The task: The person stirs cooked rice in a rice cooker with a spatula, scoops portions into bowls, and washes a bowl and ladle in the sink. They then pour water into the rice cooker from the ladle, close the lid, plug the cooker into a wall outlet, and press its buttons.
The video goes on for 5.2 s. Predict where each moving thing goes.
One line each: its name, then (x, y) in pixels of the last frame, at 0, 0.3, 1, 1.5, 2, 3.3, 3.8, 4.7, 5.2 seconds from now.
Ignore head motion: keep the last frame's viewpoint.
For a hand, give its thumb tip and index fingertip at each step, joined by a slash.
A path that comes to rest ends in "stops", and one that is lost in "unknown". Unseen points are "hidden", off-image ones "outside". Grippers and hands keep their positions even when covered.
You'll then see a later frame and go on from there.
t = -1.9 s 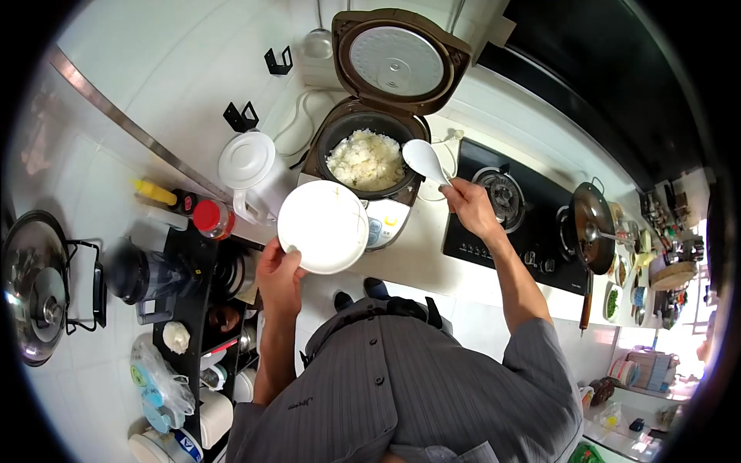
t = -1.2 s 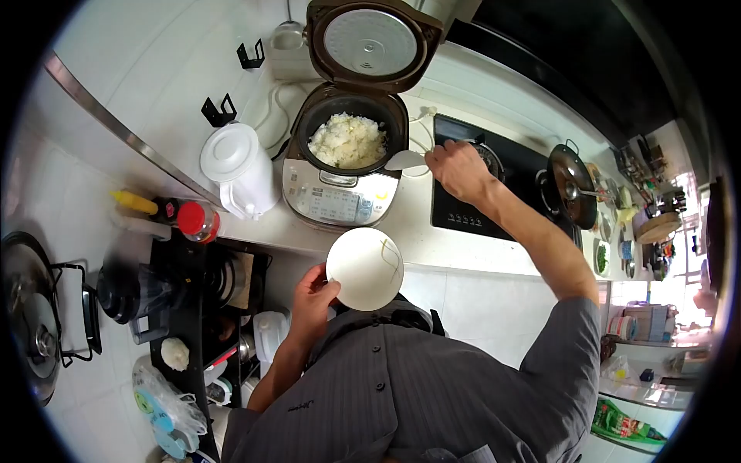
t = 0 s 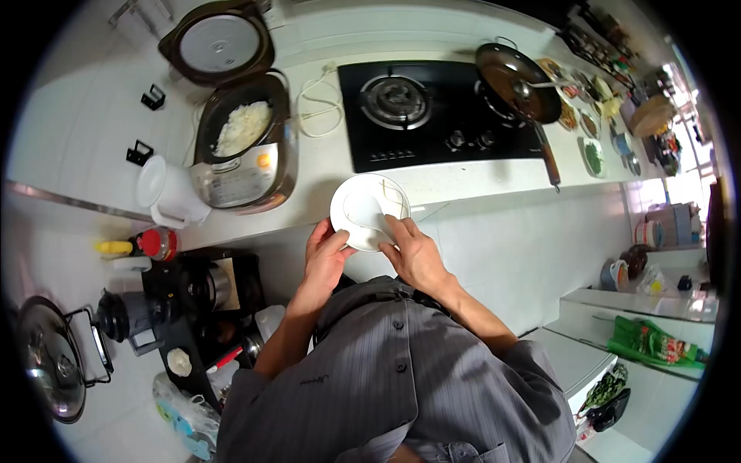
white bowl: (369, 213) (443, 223) (576, 260) (622, 233) (624, 181) (617, 164) stops
white rice spatula: (374, 216) (504, 235) (593, 273) (637, 239) (637, 191) (662, 174) hidden hidden hidden
left hand: (344, 232)/(343, 215) (415, 240)/(416, 221) (561, 253)/(561, 245) (613, 228)/(609, 226) (619, 187)/(617, 183) (658, 183)/(658, 186) (673, 202)/(673, 204) stops
right hand: (385, 247)/(390, 219) (465, 263)/(474, 237) (575, 285)/(569, 284) (626, 254)/(620, 253) (643, 249)/(640, 247) (656, 206)/(655, 201) (670, 220)/(669, 218) (674, 210)/(672, 208) (659, 221)/(658, 221)

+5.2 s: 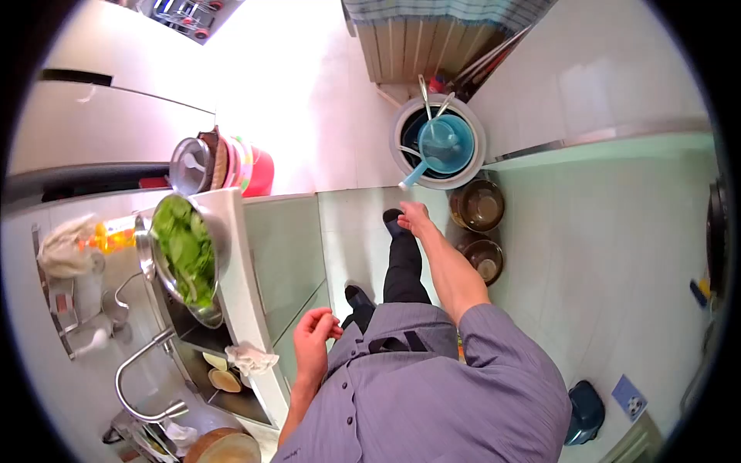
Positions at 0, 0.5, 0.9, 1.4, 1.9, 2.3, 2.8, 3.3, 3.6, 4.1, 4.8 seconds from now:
blue plastic water ladle: (445, 145) (445, 143) (365, 107) (210, 311) (260, 437) (243, 423) (220, 397) (211, 391) (212, 385) (217, 387) (225, 383)
left hand: (327, 316)/(331, 312) (343, 277)/(346, 276) (329, 281)/(331, 276) (278, 392)/(276, 379) (282, 443)/(282, 437) (261, 434)/(262, 430) (237, 419)/(242, 418) (224, 416)/(227, 414) (224, 412)/(226, 408) (228, 413)/(230, 409) (233, 408)/(236, 407)
right hand: (400, 200)/(401, 205) (407, 166)/(408, 172) (363, 174)/(368, 177) (279, 384)/(276, 370) (289, 438)/(287, 427) (248, 373)/(238, 371) (182, 365)/(181, 358) (174, 364)/(175, 358) stops

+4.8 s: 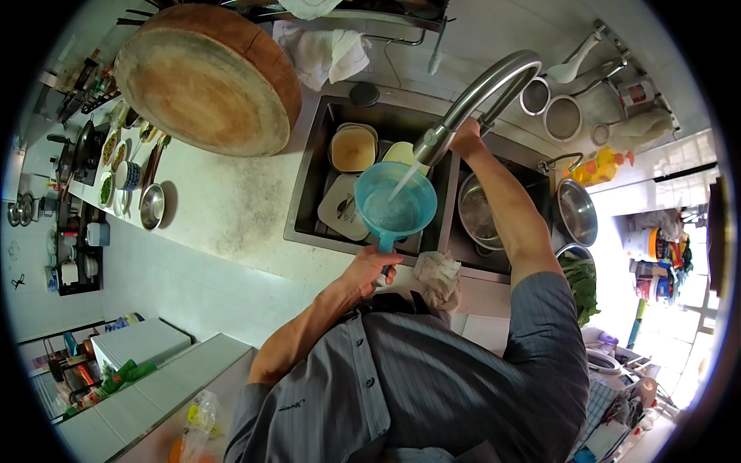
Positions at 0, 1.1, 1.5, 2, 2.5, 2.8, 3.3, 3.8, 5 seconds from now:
blue plastic water ladle: (395, 201) (415, 189) (420, 190) stops
left hand: (400, 257)/(396, 255) (411, 265)/(407, 260) (413, 273)/(409, 265) (415, 275)/(412, 265) (417, 278)/(413, 264) stops

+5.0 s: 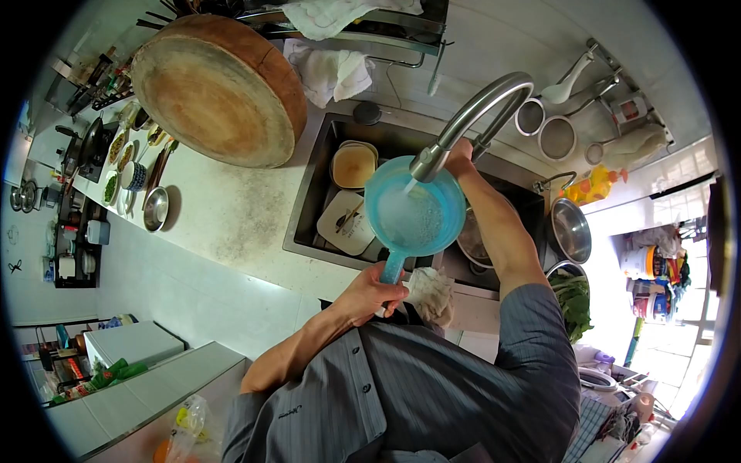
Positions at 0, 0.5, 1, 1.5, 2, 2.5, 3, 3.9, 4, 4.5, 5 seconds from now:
right hand: (435, 147)/(438, 149) (436, 149)/(442, 150) (437, 148)/(442, 150) (437, 148)/(442, 151) (440, 147)/(441, 150) (440, 148)/(441, 152) (442, 148)/(442, 152) (442, 149)/(443, 153) (442, 149)/(442, 153) (443, 150)/(443, 154) (461, 153)/(463, 159)

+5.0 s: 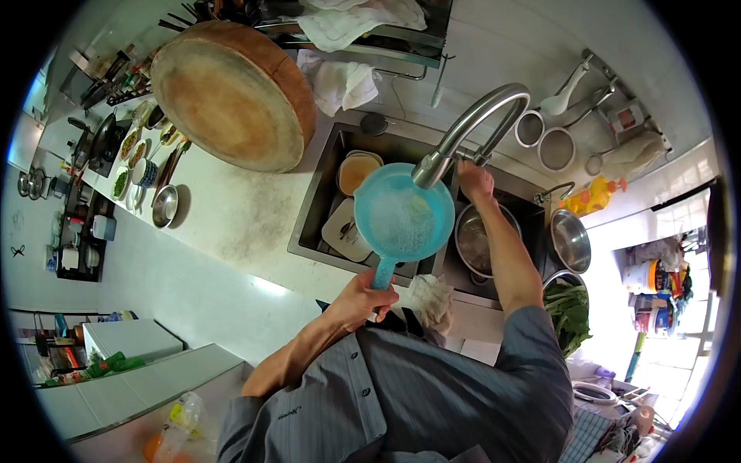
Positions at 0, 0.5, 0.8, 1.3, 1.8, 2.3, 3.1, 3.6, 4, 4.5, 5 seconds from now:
blue plastic water ladle: (404, 214) (358, 234) (309, 253) (174, 286) (114, 290) (82, 273) (60, 233) (59, 205) (58, 188) (61, 165) (64, 148)
left hand: (398, 296)/(395, 284) (369, 312)/(370, 297) (331, 332)/(331, 317) (199, 341)/(204, 329) (136, 340)/(142, 346) (93, 307)/(96, 310) (65, 254)/(66, 256) (61, 224)/(61, 225) (58, 205)/(58, 206) (60, 185)/(60, 184) (64, 167)/(64, 166)
right hand: (462, 164)/(464, 170) (375, 290)/(355, 294) (308, 303)/(306, 303) (189, 332)/(191, 328) (127, 317)/(132, 318) (88, 288)/(92, 290) (62, 245)/(64, 246) (60, 216)/(61, 217) (57, 200)/(58, 201) (60, 177)/(61, 178) (62, 158)/(63, 160)

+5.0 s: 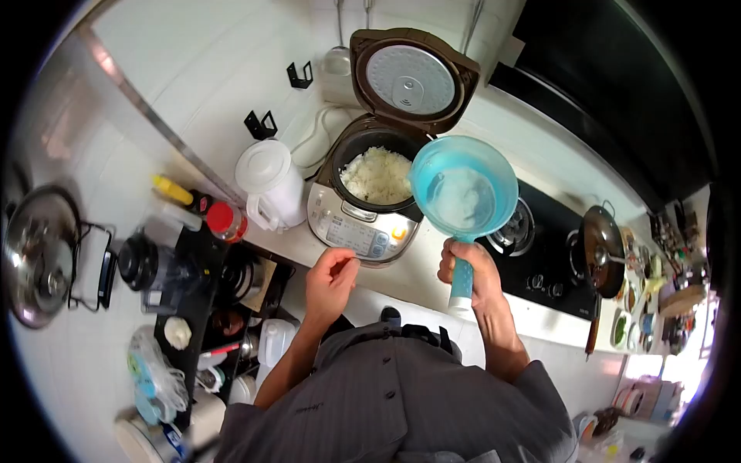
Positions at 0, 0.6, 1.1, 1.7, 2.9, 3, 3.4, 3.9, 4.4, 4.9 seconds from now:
blue plastic water ladle: (463, 189) (426, 157) (437, 154) (436, 150) (419, 148) (415, 145) (423, 142) (472, 219) (501, 310) (550, 444)
left hand: (354, 263)/(353, 257) (333, 213)/(333, 207) (344, 199)/(345, 195) (338, 183)/(339, 180) (339, 184)/(339, 181) (339, 184)/(339, 181) (336, 190)/(336, 188) (360, 255)/(362, 252) (438, 382)/(448, 364) (505, 456)/(511, 451)
right hand: (456, 244)/(452, 253) (407, 197)/(405, 205) (415, 196)/(410, 202) (415, 196)/(414, 203) (411, 207)/(427, 212) (413, 202)/(428, 206) (410, 201)/(424, 207) (436, 251)/(420, 249) (453, 350)/(445, 338) (524, 450)/(520, 434)

